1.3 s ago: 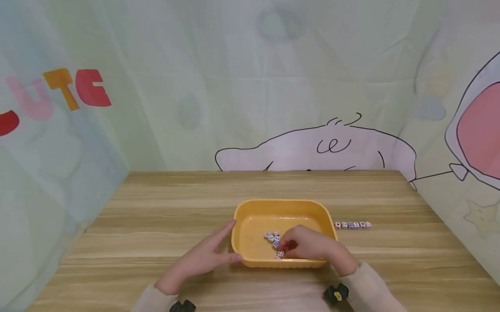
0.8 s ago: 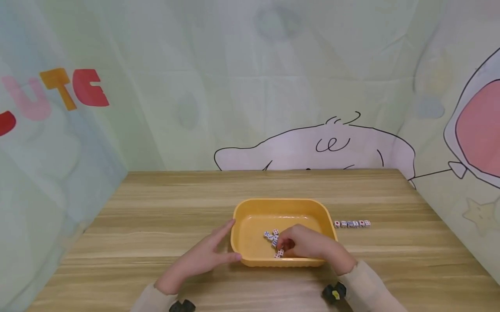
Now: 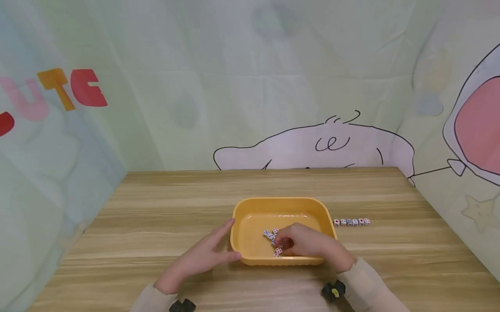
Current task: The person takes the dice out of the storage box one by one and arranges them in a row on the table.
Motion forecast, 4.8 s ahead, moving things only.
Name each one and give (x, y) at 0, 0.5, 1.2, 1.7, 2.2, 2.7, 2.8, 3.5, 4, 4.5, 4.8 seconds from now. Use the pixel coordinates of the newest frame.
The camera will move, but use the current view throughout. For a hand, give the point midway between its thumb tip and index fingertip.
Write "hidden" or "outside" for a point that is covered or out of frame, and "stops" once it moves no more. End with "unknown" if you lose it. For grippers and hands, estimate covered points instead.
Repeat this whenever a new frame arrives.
white die with colored pips: (278, 250) (281, 249) (344, 209) (368, 210) (375, 215) (373, 220) stops
right hand: (270, 251) (271, 249) (332, 211) (355, 211) (363, 216) (362, 220) (362, 221) (358, 210) (317, 210) (289, 236) (283, 247)

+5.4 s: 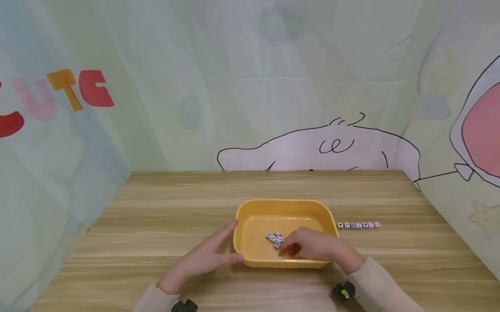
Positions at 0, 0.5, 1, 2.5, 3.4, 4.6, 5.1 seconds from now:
white die with colored pips: (279, 257) (279, 257) (286, 244) (383, 219) (383, 224) stops
right hand: (276, 255) (272, 256) (278, 243) (372, 219) (371, 220) (292, 224) (275, 237)

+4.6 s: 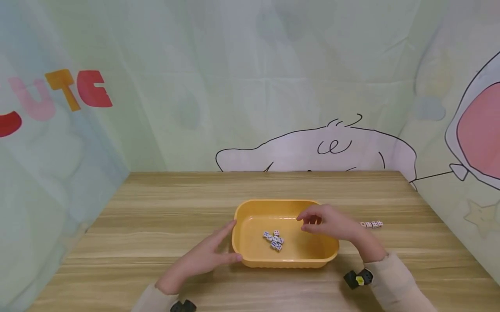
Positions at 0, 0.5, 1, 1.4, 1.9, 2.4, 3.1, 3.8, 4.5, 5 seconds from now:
white die with colored pips: (281, 241) (281, 241) (281, 241) (282, 241) (291, 233) (335, 213) (380, 214) (386, 220) stops
right hand: (290, 224) (274, 237) (273, 240) (273, 242) (281, 234) (326, 215) (368, 216) (375, 220) (373, 222) (364, 207)

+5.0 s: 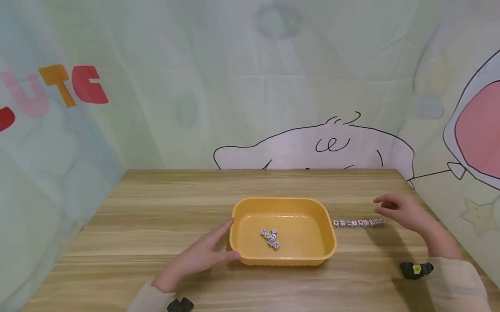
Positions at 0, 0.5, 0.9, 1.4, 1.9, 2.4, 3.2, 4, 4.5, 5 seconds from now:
white die with colored pips: (277, 245) (277, 245) (277, 245) (277, 245) (277, 245) (276, 246) (290, 232) (358, 211) (383, 213) (390, 216)
right hand: (362, 206) (325, 200) (295, 211) (277, 231) (270, 242) (269, 245) (281, 232) (346, 212) (370, 214) (378, 216)

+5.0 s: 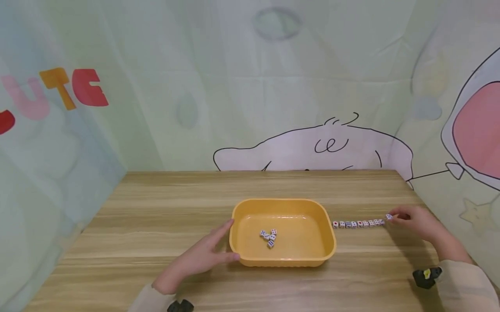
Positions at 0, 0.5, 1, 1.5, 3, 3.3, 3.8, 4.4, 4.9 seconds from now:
white die with colored pips: (273, 232) (273, 232) (273, 232) (273, 232) (273, 232) (274, 232) (274, 233) (303, 210) (362, 203)
right hand: (377, 217) (377, 220) (377, 221) (351, 199) (266, 229) (266, 232) (266, 233) (295, 212) (350, 205)

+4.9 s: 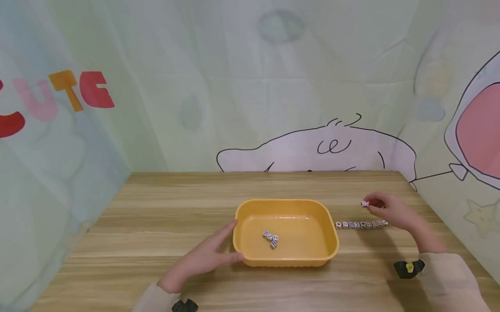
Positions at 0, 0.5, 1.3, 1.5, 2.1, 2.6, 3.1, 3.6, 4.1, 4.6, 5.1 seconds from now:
white die with colored pips: (365, 204) (393, 212) (398, 222) stops
right hand: (353, 205) (382, 213) (388, 222) (387, 221) (372, 206) (326, 202) (287, 216) (270, 230) (268, 236) (268, 238) (273, 233)

